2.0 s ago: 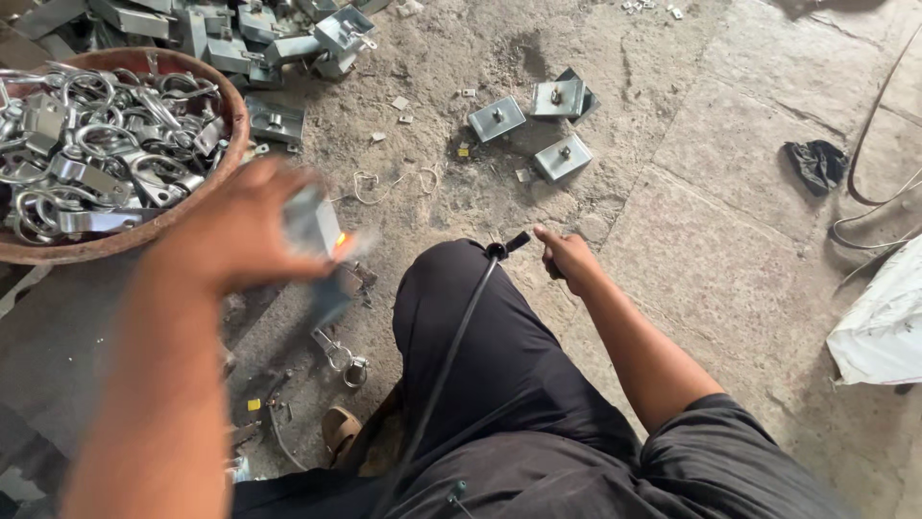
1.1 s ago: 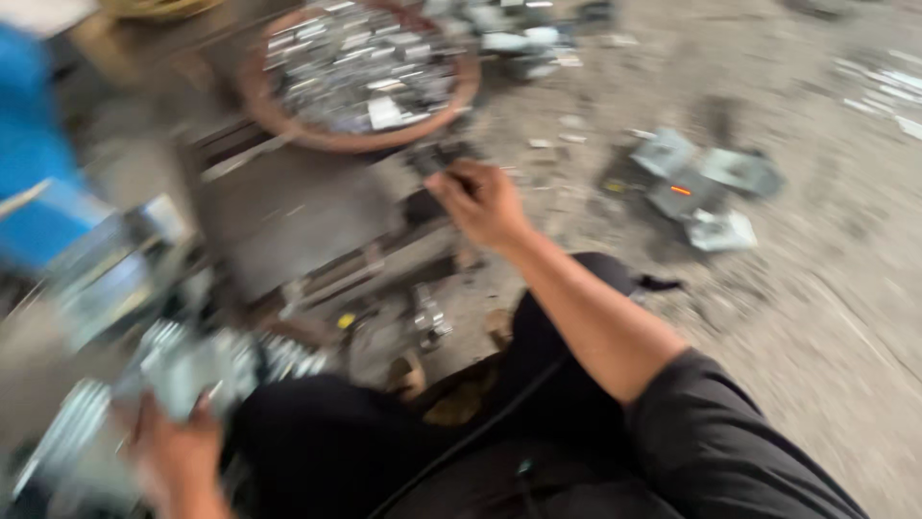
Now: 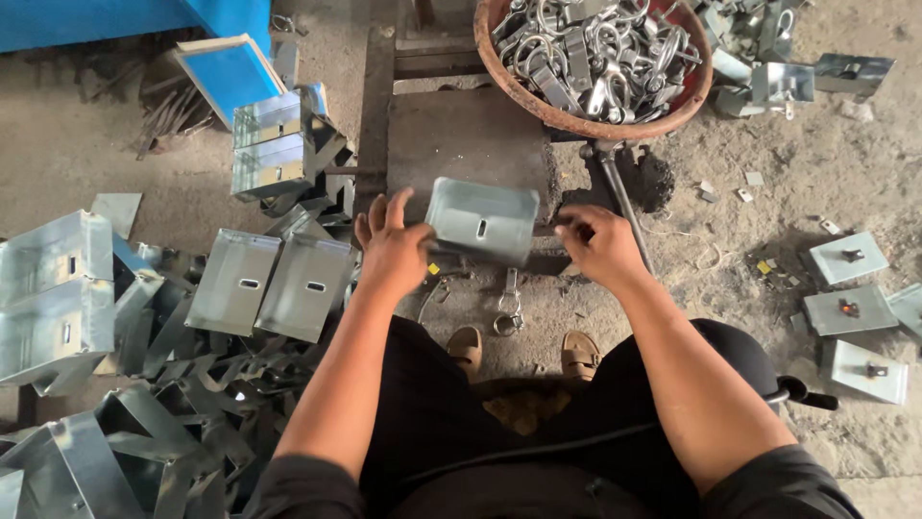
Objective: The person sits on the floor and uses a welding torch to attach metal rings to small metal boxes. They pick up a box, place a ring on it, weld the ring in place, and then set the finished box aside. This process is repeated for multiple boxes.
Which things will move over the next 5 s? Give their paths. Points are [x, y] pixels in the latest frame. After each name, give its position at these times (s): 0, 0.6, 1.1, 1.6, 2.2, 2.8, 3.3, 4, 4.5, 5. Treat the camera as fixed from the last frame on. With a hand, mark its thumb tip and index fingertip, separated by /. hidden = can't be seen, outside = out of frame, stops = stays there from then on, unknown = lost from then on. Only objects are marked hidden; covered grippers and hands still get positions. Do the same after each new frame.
slotted metal box: [483, 221] [489, 231] [467, 221] [467, 221] [467, 221] [467, 221] [467, 221] [467, 221] [463, 227] [466, 233]
metal ring with tab: hidden hidden hidden [478, 202] [443, 214] [452, 214] [457, 209] [467, 201] [474, 207] [477, 206]
ball-peen hammer: [619, 195] [619, 195] [619, 195] [619, 195] [619, 195] [619, 195] [619, 195] [625, 184] [586, 191] [509, 222]
left hand: [423, 243]/[431, 234] [515, 161]/[520, 156] [584, 106]/[584, 104] [453, 172]/[462, 172] [440, 184]/[441, 190] [453, 184]/[452, 193] [459, 178]/[457, 186] [469, 176]/[464, 179] [477, 179]/[475, 176] [478, 181]/[475, 179]
right hand: [561, 231]/[565, 208] [506, 263]/[522, 231] [545, 228]/[546, 220] [659, 435]/[627, 411] [569, 433]/[565, 406] [563, 416]/[553, 387] [571, 407]/[550, 374] [641, 229]/[655, 203] [609, 244]/[628, 216] [564, 265]/[566, 242]

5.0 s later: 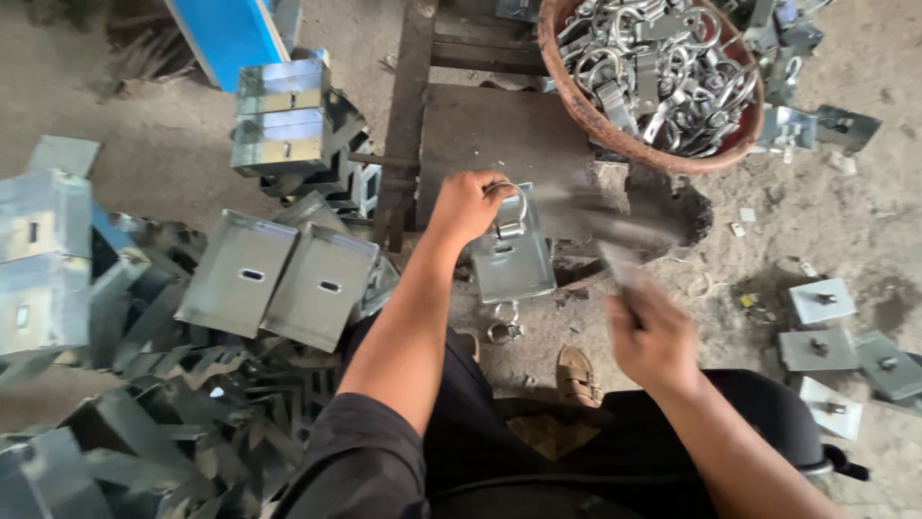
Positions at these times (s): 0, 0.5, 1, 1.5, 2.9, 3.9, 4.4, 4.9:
slotted metal box: [511, 245] [513, 236] [522, 234] [525, 231] [529, 189] stops
metal ring with tab: [507, 212] [501, 214] [507, 213] [509, 213] [517, 176] stops
ball-peen hammer: [617, 259] [753, 296] [636, 268] [637, 250] [820, 242] stops
black welding torch with cable: [844, 466] [844, 466] [844, 466] [844, 466] [798, 448] [702, 248] [628, 245] [615, 243]
left hand: [514, 187]/[509, 183] [497, 188]/[489, 172] [494, 190]/[480, 184] [494, 190]/[482, 183] [513, 167]/[512, 162] [508, 170]/[507, 161] stops
right hand: [612, 294]/[618, 271] [688, 333]/[699, 308] [616, 302]/[625, 280] [619, 284]/[631, 265] [776, 413]/[761, 434] [661, 230]/[643, 217] [562, 263]/[589, 233] [550, 267]/[582, 232]

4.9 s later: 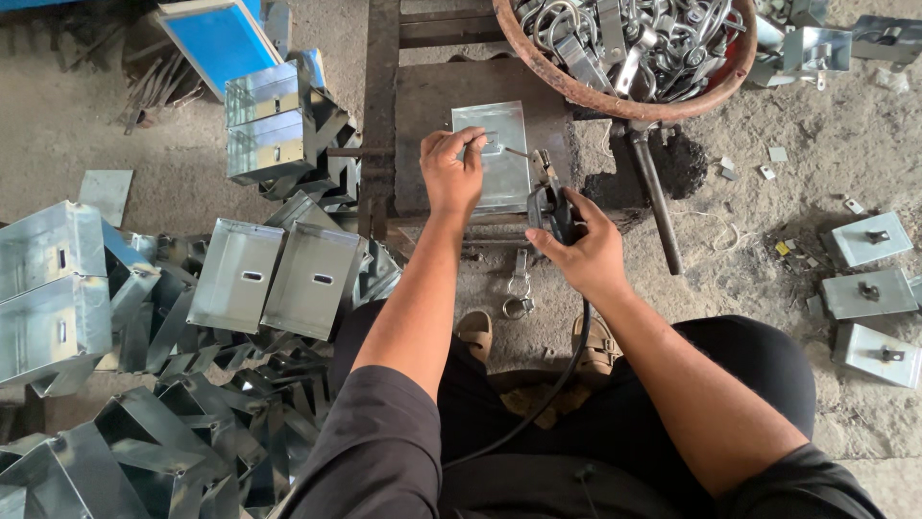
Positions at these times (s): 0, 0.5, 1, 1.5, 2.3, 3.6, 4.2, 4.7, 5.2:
slotted metal box: [494, 154] [494, 154] [494, 152] [493, 154] [492, 153] [489, 157] [474, 152] [475, 164] [494, 138]
metal ring with tab: [490, 144] [490, 145] hidden hidden hidden [485, 148] [472, 136] [470, 143] [500, 144]
black welding torch with cable: [553, 208] [547, 209] [548, 207] [545, 209] [549, 208] [616, 209] [649, 213] [660, 220] [668, 210]
left hand: [482, 140]/[479, 131] [483, 140]/[481, 131] [477, 143]/[480, 132] [481, 140]/[483, 134] [479, 142]/[477, 136] [462, 143]/[457, 135] [516, 203]/[444, 173] [433, 222]/[505, 210] [458, 175]/[464, 162]
right hand: [528, 235]/[567, 192] [523, 236]/[556, 195] [525, 234]/[555, 189] [522, 237]/[549, 194] [522, 235]/[556, 190] [636, 179]/[605, 179] [644, 186]/[613, 188] [654, 191]/[626, 194] [662, 194]/[640, 189]

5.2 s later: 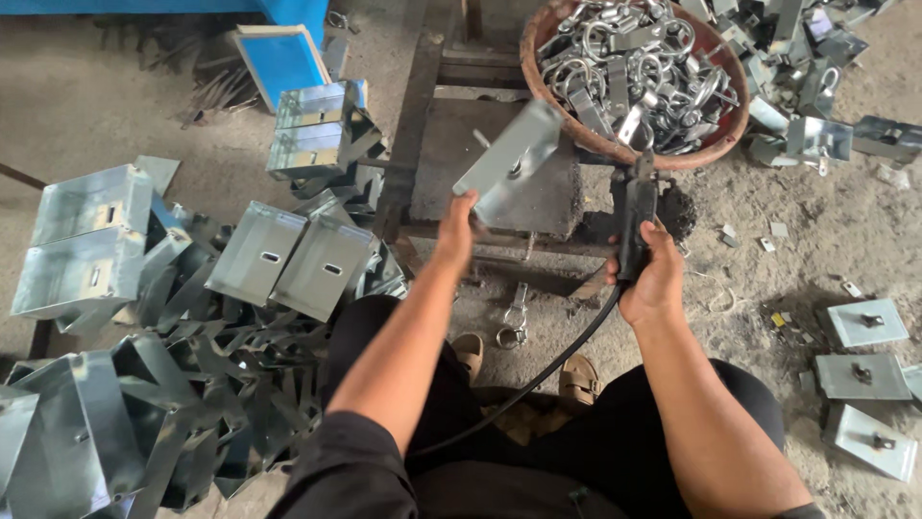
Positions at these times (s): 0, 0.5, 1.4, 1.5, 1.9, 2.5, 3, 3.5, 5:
slotted metal box: [509, 163] [497, 195] [501, 193] [501, 192] [506, 191] [508, 191] [507, 190] hidden [477, 183]
metal ring with tab: [513, 169] [496, 192] hidden hidden hidden hidden hidden hidden hidden
black welding torch with cable: [634, 213] [568, 233] [553, 230] [550, 227] [550, 227] [557, 233] [551, 230] [562, 237] [491, 236]
left hand: [472, 189]/[480, 182] [446, 243]/[441, 163] [446, 237]/[446, 155] [447, 237]/[446, 155] [450, 237]/[448, 155] [453, 235]/[452, 154] [452, 240]/[451, 158] [470, 229]/[455, 146] [596, 325]/[607, 308]
right hand: [651, 226]/[633, 221] [553, 256]/[578, 227] [537, 248]/[562, 216] [541, 247]/[562, 217] [542, 251]/[560, 226] [547, 247]/[566, 219] [540, 252]/[561, 225] [554, 243]/[574, 218] [486, 259]/[495, 225]

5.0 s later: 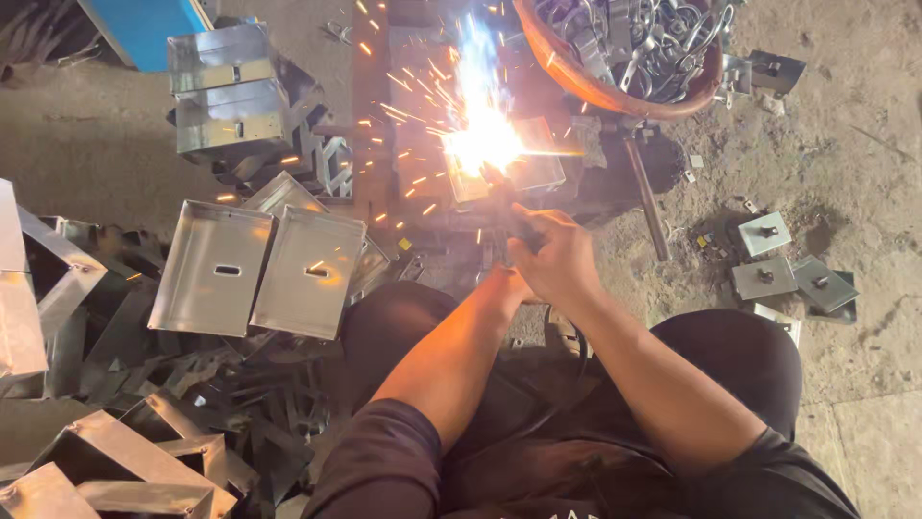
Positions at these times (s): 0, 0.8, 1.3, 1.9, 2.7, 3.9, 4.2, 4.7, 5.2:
slotted metal box: [504, 159] [504, 159] [504, 159] [504, 159] [482, 161] [751, 326] stops
metal ring with tab: hidden hidden hidden [489, 141] [495, 158] [868, 320] stops
black welding torch with cable: [516, 213] [521, 213] [521, 211] [522, 204] [785, 329] [775, 353] stops
slotted metal box: [310, 271] [310, 271] [310, 271] [310, 271] [310, 271] hidden hidden [300, 261] [496, 214]
left hand: [570, 286]/[573, 267] [565, 290]/[567, 265] [566, 280]/[569, 255] [568, 287]/[567, 260] [456, 214]/[424, 112] [642, 233]/[619, 189] [356, 213]/[319, 200] [328, 276]/[315, 275] [466, 215]/[457, 217]
right hand: [514, 239]/[517, 201] [522, 240]/[526, 203] [523, 235]/[529, 201] [546, 234]/[551, 183] [819, 338]/[796, 318] [811, 318]/[795, 327] [693, 235]/[700, 248] [614, 215]/[621, 216] [588, 204]/[594, 207]

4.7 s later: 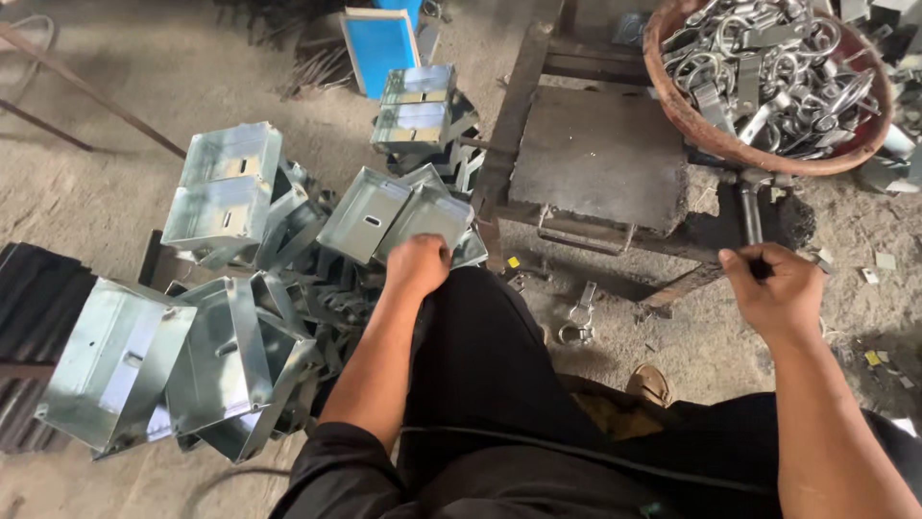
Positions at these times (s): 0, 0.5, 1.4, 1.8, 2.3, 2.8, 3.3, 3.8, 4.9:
ball-peen hammer: [751, 216] [751, 216] [751, 216] [751, 216] [751, 216] [774, 222] [761, 253] outside [735, 265]
slotted metal box: [429, 226] [586, 213] [668, 245] [640, 217] [640, 217] [640, 217] [640, 217] [629, 222] [640, 223]
metal ring with tab: hidden hidden hidden [858, 112] [690, 222] [619, 211] [627, 211] [624, 208] [624, 216]
left hand: [448, 250]/[439, 248] [565, 218]/[558, 219] [818, 158]/[812, 119] [879, 122]/[846, 128] [706, 176]/[701, 189] [624, 173]/[612, 175] [629, 179]/[627, 178] [624, 178]/[623, 175] [623, 189]/[624, 179]
right hand: [724, 255]/[734, 261] [699, 242]/[707, 247] [664, 254]/[680, 231] [726, 217]/[740, 207] [692, 258]/[694, 251] [753, 262]/[785, 244] [756, 294]/[777, 280] [799, 296]/[809, 289] [720, 310]/[726, 301]

